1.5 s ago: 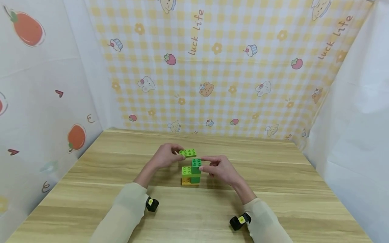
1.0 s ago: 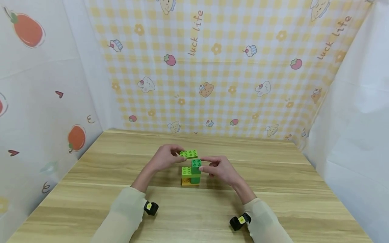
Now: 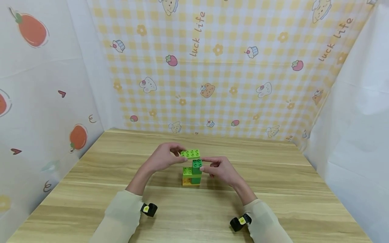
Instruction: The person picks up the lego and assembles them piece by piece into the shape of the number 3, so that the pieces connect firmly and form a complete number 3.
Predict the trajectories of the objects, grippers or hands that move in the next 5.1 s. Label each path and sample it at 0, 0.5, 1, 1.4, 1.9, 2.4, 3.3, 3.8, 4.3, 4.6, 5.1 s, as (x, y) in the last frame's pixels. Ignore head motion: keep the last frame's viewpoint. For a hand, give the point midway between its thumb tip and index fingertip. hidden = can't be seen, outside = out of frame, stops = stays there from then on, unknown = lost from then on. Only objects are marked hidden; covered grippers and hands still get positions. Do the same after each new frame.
lime green flat lego plate: (190, 154) (191, 158) (193, 161) (193, 161) (192, 161) (193, 161) (193, 161) (194, 161) (194, 161) (193, 161) (193, 154)
left hand: (184, 157) (185, 161) (187, 164) (187, 164) (187, 164) (190, 167) (188, 170) (183, 176) (183, 176) (182, 176) (184, 170)
right hand: (197, 165) (198, 165) (199, 165) (198, 163) (198, 163) (198, 163) (199, 163) (201, 162) (199, 173) (198, 173) (198, 169)

